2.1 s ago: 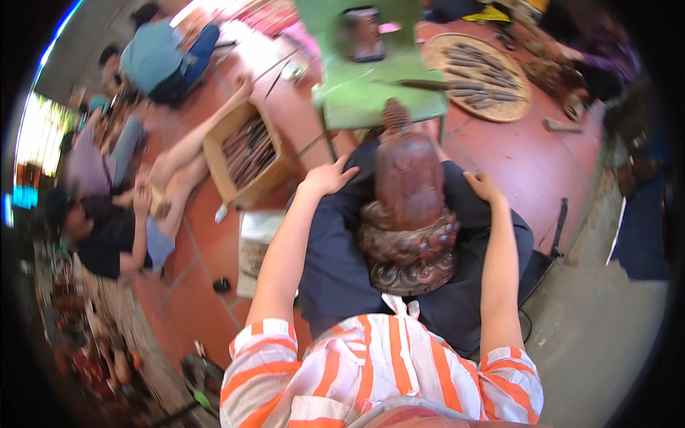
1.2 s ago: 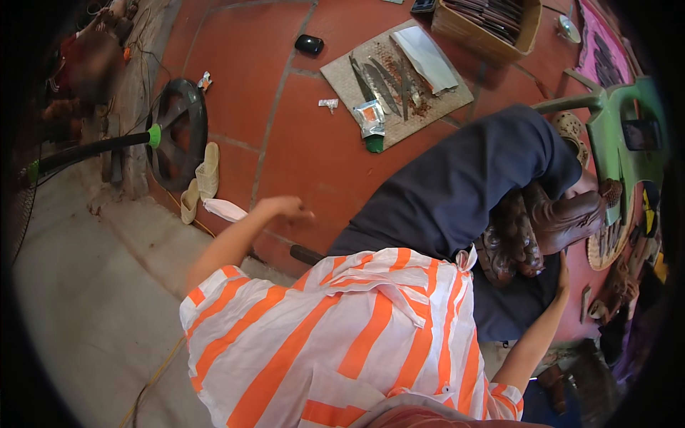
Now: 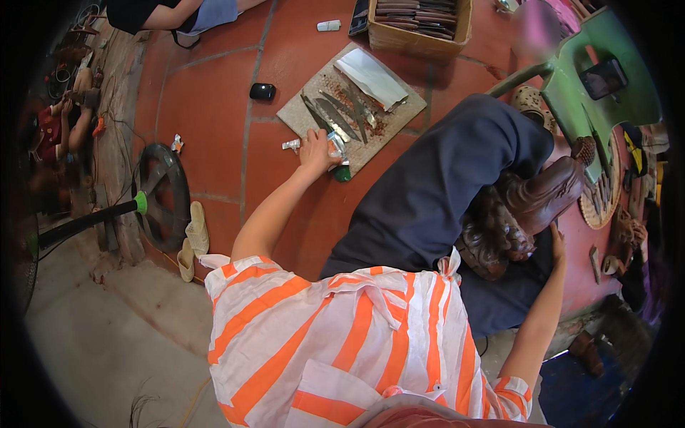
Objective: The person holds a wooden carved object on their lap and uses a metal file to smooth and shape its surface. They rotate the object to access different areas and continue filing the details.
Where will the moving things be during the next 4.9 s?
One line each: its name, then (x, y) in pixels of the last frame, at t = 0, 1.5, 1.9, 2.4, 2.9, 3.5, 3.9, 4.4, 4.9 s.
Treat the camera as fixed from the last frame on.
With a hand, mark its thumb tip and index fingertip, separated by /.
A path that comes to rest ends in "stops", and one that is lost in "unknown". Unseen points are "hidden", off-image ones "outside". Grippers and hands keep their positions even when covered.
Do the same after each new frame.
dark carved wooden Buddha statue: (519, 209) (519, 209) (519, 209) (519, 209) (478, 164) (481, 180) (487, 189) (498, 197) (490, 197)
long flat tapered metal file: hidden hidden (434, 65) (486, 305) (528, 300) (531, 293) stops
small silver foil packet: (336, 146) (337, 167) (337, 167) hidden hidden hidden hidden hidden hidden
left hand: (340, 161)/(323, 136) (309, 135)/(304, 142) (438, 100)/(428, 106) (467, 261)/(470, 249) (515, 117)/(517, 112) (517, 118)/(517, 119) (522, 132)/(518, 113) (549, 131)/(545, 132) (531, 164)/(524, 163)
right hand: (551, 222)/(550, 227) (542, 211)/(546, 220) (571, 218)/(567, 213) (497, 287)/(475, 276) (535, 275)/(531, 268) (536, 271)/(533, 264) (530, 269)/(529, 269) (537, 273)/(529, 274) (543, 279)/(532, 264)

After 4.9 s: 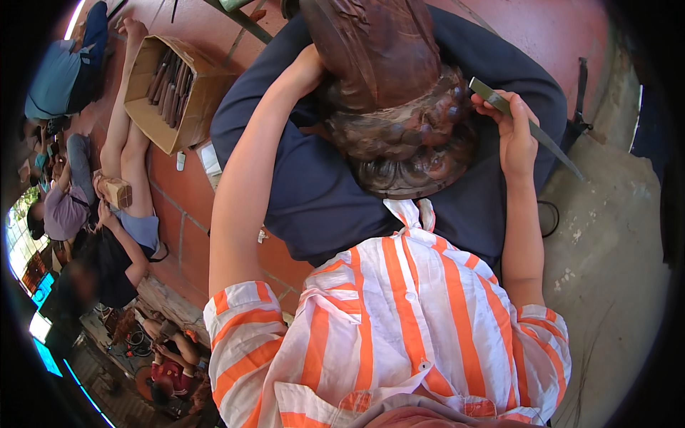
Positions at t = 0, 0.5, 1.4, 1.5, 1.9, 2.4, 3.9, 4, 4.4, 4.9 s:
dark carved wooden Buddha statue: (387, 88) (382, 89) (401, 85) (403, 85) (396, 83) (386, 90) stops
long flat tapered metal file: (527, 125) (494, 110) (510, 84) (509, 81) (495, 71) (519, 139) (504, 133) (509, 128) (516, 116) (508, 127)
left hand: (343, 34)/(352, 35) (347, 56)/(352, 55) (353, 58)/(358, 71) (354, 58)/(354, 70) (357, 60)/(335, 58) (367, 69)/(339, 54) (370, 72)/(340, 53) stops
right hand: (516, 95)/(486, 96) (480, 64)/(446, 70) (493, 43)/(465, 51) (489, 42)/(462, 50) (475, 37)/(450, 44) (471, 118)/(463, 114) (437, 137)/(440, 132) (440, 135)/(443, 132) (442, 136)/(445, 132) (435, 136)/(440, 129)

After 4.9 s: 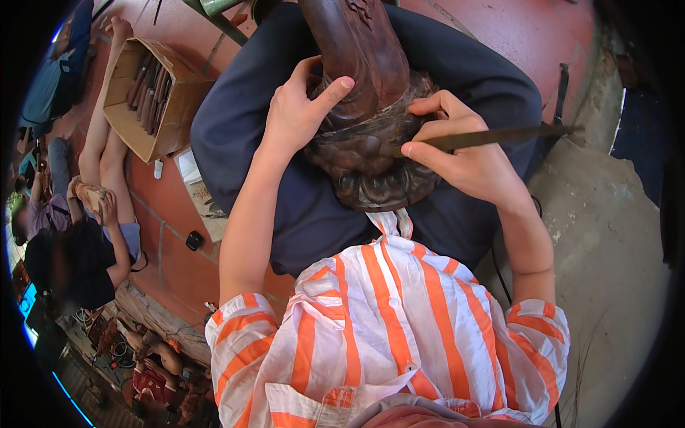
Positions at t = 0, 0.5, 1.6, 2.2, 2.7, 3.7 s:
long flat tapered metal file: (487, 137) (492, 114) (494, 117) (482, 140) (491, 142) (473, 89)
right hand: (413, 146)/(418, 139) (420, 135)/(422, 138) (421, 135)/(419, 138) (409, 143)/(414, 143) (413, 144)/(417, 147) (396, 134)/(406, 126)

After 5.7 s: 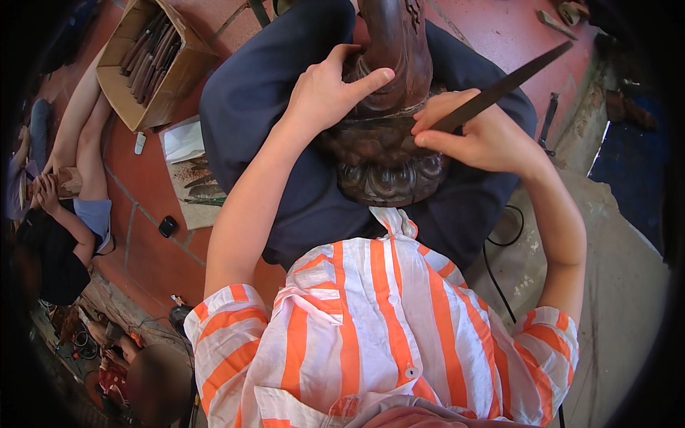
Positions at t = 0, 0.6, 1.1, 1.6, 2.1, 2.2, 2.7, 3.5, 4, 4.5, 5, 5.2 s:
long flat tapered metal file: (488, 96) (491, 103) (524, 118) (493, 105) (485, 88) (481, 80) (484, 89) (479, 78) (484, 91) (488, 90) (492, 105) (491, 103)
left hand: (389, 74)/(355, 53) (388, 77)/(355, 55) (382, 74)/(350, 51) (374, 74)/(345, 53) stops
right hand: (423, 139)/(425, 132) (424, 140)/(426, 135) (472, 112)/(454, 108) (435, 144)/(433, 137) (432, 134)/(432, 130) (433, 131)/(433, 128) (432, 135)/(432, 132) (430, 126)/(429, 125) (432, 134)/(430, 130) (434, 131)/(430, 127) (438, 139)/(434, 134) (440, 136)/(435, 131)

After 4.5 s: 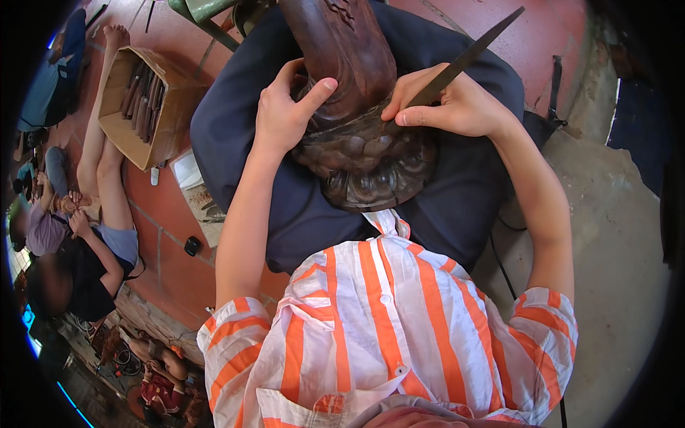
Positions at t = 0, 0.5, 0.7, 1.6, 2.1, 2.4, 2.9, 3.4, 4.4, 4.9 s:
long flat tapered metal file: (455, 68) (464, 84) (463, 82) (469, 173) (464, 164) (479, 138) (473, 125) (477, 108) (475, 95) (482, 117)
right hand: (402, 127)/(400, 122) (409, 135)/(405, 129) (411, 130)/(406, 126) (406, 159)/(412, 158) (404, 157)/(410, 152) (411, 151)/(414, 145) (410, 148)/(414, 141) (418, 137)/(420, 134) (413, 136)/(415, 129) (426, 117)/(426, 125)

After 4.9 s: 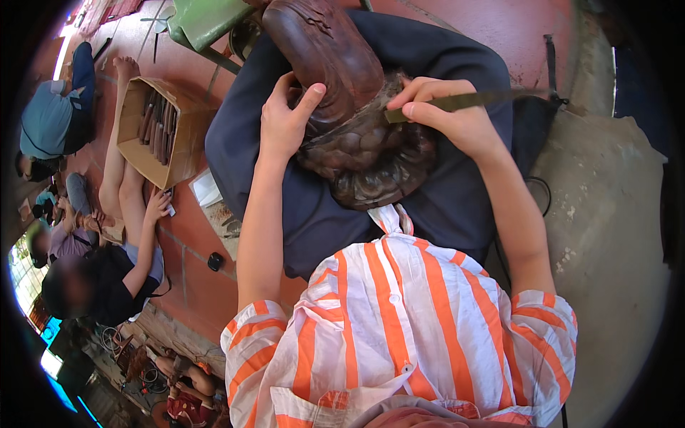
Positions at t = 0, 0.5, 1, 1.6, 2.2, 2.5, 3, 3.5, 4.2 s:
dark carved wooden Buddha statue: (346, 103) (341, 90) stops
long flat tapered metal file: (466, 101) (410, 202) (409, 210) (419, 212) (425, 215) (422, 217) (419, 210) (416, 201) (417, 220)
left hand: (323, 85)/(302, 73) (434, 284)/(452, 256) (449, 243)/(420, 241) (456, 233)/(432, 239) (463, 234)/(440, 241) (457, 234)/(435, 243) (456, 233)/(437, 240) (445, 231)/(429, 237) (444, 234)/(430, 240)
right hand: (411, 109)/(414, 117) (389, 185)/(393, 165) (379, 170)/(395, 141) (381, 176)/(396, 148) (387, 174)/(400, 149) (386, 178)/(395, 151) (384, 177)/(394, 151) (385, 167)/(397, 141) (383, 175)/(392, 147)

